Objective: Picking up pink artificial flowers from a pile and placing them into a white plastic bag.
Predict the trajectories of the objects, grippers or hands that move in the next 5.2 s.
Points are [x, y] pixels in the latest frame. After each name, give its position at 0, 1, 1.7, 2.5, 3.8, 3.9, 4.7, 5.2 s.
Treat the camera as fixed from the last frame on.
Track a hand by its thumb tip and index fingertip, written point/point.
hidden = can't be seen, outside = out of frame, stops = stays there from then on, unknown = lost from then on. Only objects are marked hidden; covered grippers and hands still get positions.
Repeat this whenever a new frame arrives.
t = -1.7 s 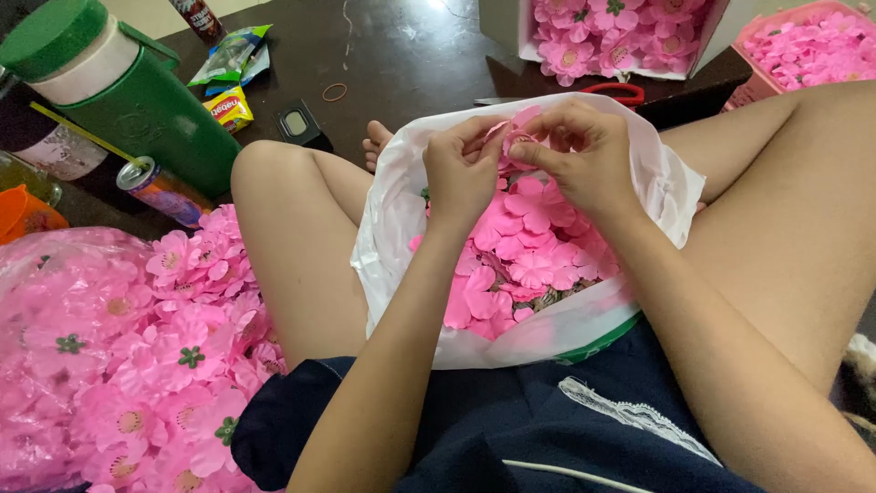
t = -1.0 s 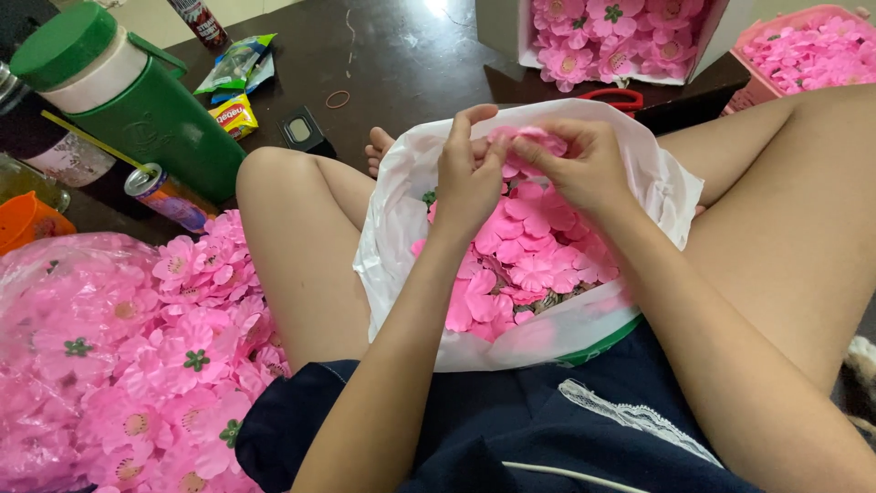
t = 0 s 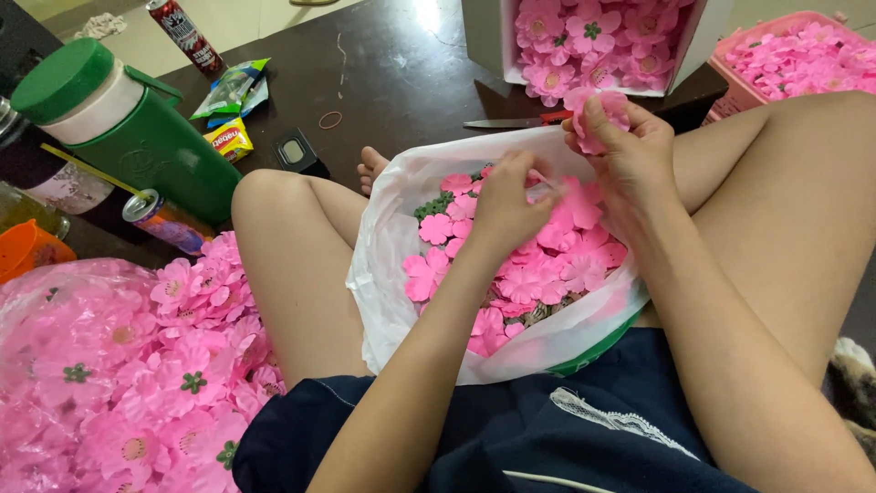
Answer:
layered pink artificial flower: [597, 119] [571, 130] [533, 145] [540, 165] [576, 120] [574, 122] [513, 154] [502, 174]
pink fabric petal layer: [545, 185] [513, 172] [494, 174] [449, 166] [530, 134] [530, 134] [471, 150] [481, 146]
left hand: [565, 191]/[546, 176] [493, 151]/[489, 184] [474, 142]/[478, 188] [437, 166]/[434, 183] [474, 183]/[469, 171] [473, 182]/[464, 166] [469, 163]/[465, 153] [476, 154]/[473, 145]
right hand: [592, 102]/[588, 108] [562, 110]/[566, 119] [517, 182]/[529, 137] [531, 200]/[534, 158] [542, 138]/[569, 108] [541, 139]/[568, 111] [478, 171]/[494, 146] [469, 189]/[485, 164]

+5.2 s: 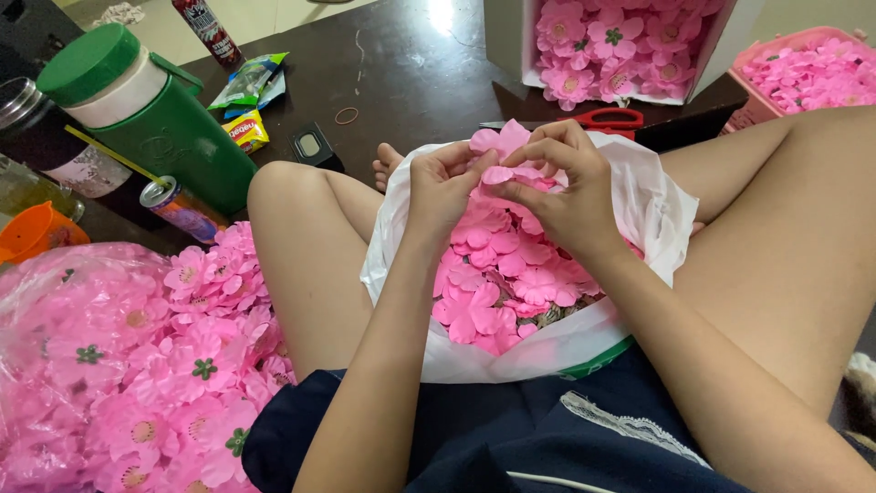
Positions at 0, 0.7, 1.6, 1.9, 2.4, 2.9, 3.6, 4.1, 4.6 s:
layered pink artificial flower: [520, 171] [521, 153] [512, 162] [511, 160] [544, 136] [539, 142] [331, 147] [356, 165] [361, 164]
left hand: [494, 150]/[492, 141] [503, 160]/[503, 152] [481, 143]/[489, 147] [478, 144]/[486, 146] [490, 147]/[489, 153] [529, 143]/[525, 146] [335, 169]/[329, 158] [354, 185]/[349, 165] [360, 185]/[354, 164]
right hand: [488, 185]/[506, 161] [503, 166]/[524, 160] [507, 170]/[530, 137] [506, 168]/[529, 136] [519, 149]/[577, 104] [523, 147]/[563, 108] [473, 188]/[472, 175] [456, 216]/[445, 210] [450, 203]/[448, 193]

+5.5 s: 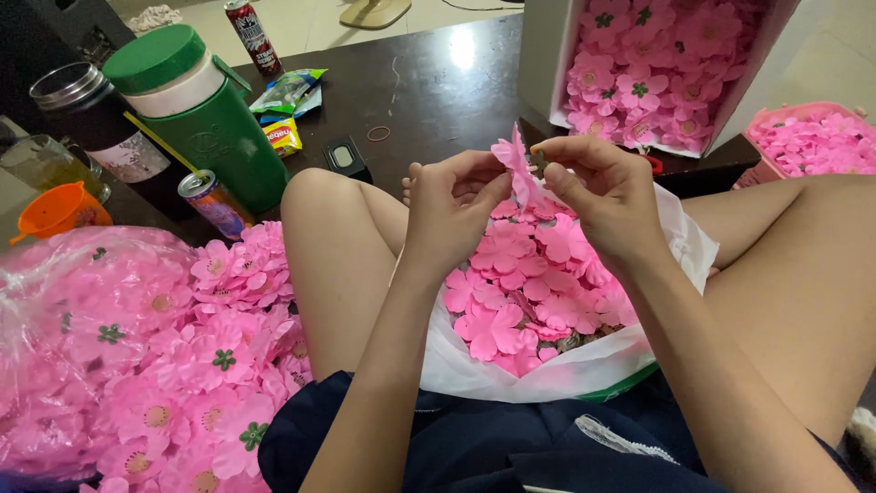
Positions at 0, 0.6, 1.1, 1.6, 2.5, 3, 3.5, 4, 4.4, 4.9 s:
layered pink artificial flower: [517, 167] [523, 181] [543, 203] [527, 215] [539, 212] [516, 225] [531, 210] [524, 216] [508, 218] [523, 200]
left hand: [515, 181]/[511, 159] [510, 194]/[512, 176] [521, 226]/[519, 223] [513, 234]/[505, 269] [522, 242]/[523, 233] [494, 240]/[490, 257] [524, 224]/[518, 240] [517, 252]/[519, 255] [505, 231]/[522, 253] [482, 189]/[514, 228]
right hand: [542, 168]/[542, 146] [540, 184]/[539, 163] [551, 199]/[551, 192] [542, 224]/[527, 205] [557, 210]/[543, 206] [518, 228]/[514, 221] [545, 210]/[535, 203] [535, 217]/[523, 212] [511, 218]/[507, 219] [553, 166]/[526, 205]

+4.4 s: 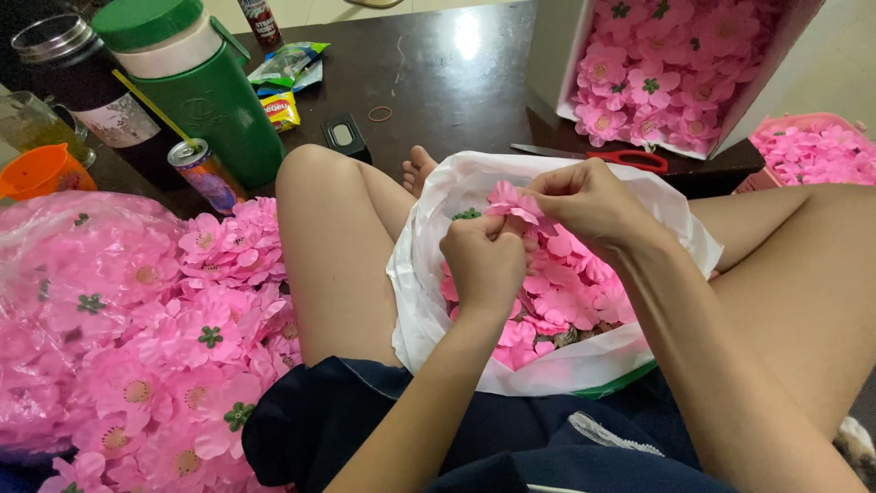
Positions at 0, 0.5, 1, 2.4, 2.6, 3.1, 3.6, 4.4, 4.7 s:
layered pink artificial flower: [515, 205] [532, 188] [554, 191] [549, 201] [547, 205] [547, 217] [565, 185] [144, 409] hidden
left hand: [515, 218]/[531, 240] [494, 172]/[523, 215] [508, 178]/[506, 197] [513, 190]/[513, 195] [513, 191]/[514, 197] [514, 199]/[515, 201] [419, 180]/[445, 198] [423, 190]/[447, 204] [428, 194]/[450, 209]
right hand: [521, 204]/[517, 205] [571, 152]/[538, 191] [559, 183]/[554, 187] [546, 202]/[551, 195] [548, 208]/[552, 201] [548, 217]/[560, 221] [637, 141]/[590, 187] [573, 147]/[489, 163] [623, 144]/[547, 156]

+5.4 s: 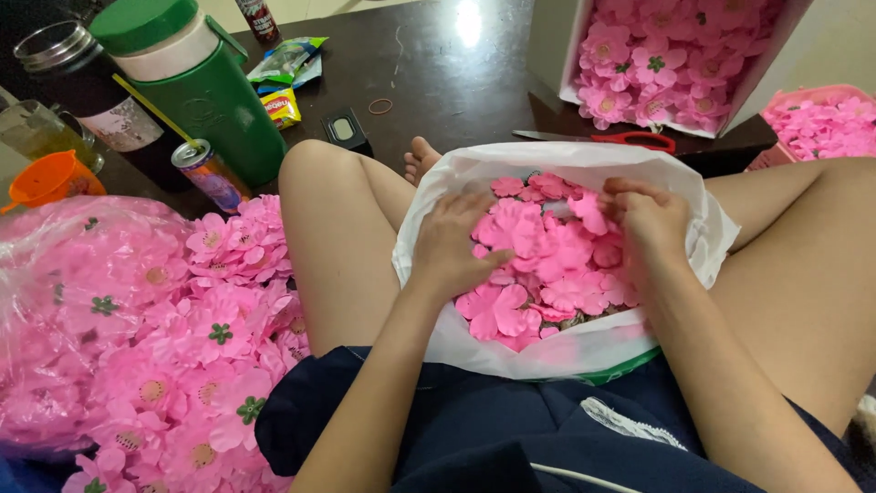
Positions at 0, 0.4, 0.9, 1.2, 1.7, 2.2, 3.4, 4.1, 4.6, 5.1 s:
small pink flower with stamen center: hidden hidden hidden hidden [576, 211] [573, 187] [553, 186] [563, 187] [592, 179] [613, 171]
left hand: [510, 256]/[495, 200] [544, 287]/[536, 273] [500, 257]/[493, 237] [500, 258]/[496, 239] [501, 216]/[500, 215] [530, 200]/[522, 197] [542, 186]/[541, 189] [551, 190]/[554, 189] [512, 177]/[522, 178] [541, 171]/[524, 188]
right hand: [621, 200]/[613, 184] [548, 228]/[553, 214] [562, 256]/[575, 265] [537, 239]/[534, 231] [548, 209]/[551, 211] [575, 186]/[568, 169] [566, 182]/[569, 190] [560, 185]/[576, 192] [587, 173]/[597, 173] [619, 158]/[623, 164]

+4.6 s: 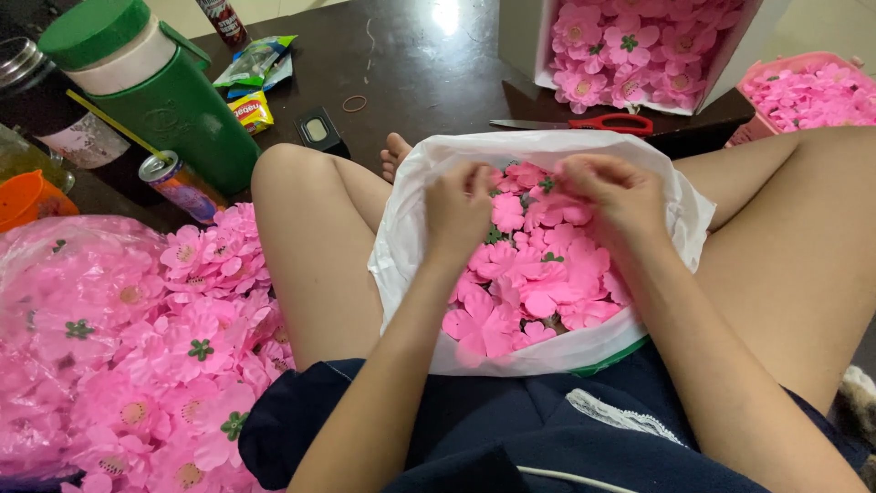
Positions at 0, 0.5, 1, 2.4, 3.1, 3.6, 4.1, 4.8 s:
small pink flower with stamen center: [563, 170] [584, 160] [593, 155] [589, 160] [593, 156] [549, 178] [538, 179] [531, 190]
pink fabric petal layer: hidden hidden hidden [532, 185] [544, 166] [507, 191] [508, 181] [525, 161]
left hand: [483, 173]/[493, 173] [514, 165]/[499, 182] [528, 166]/[495, 164] [539, 189]/[505, 210] [489, 155]/[483, 162] [524, 136]/[507, 165] [497, 162]/[495, 169] [514, 146]/[524, 165]
right hand: [557, 164]/[568, 164] [589, 147]/[593, 152] [603, 138]/[603, 153] [559, 174]/[593, 147] [564, 164]/[594, 142] [527, 203]/[545, 157] [532, 180]/[534, 160] [513, 198]/[530, 176]

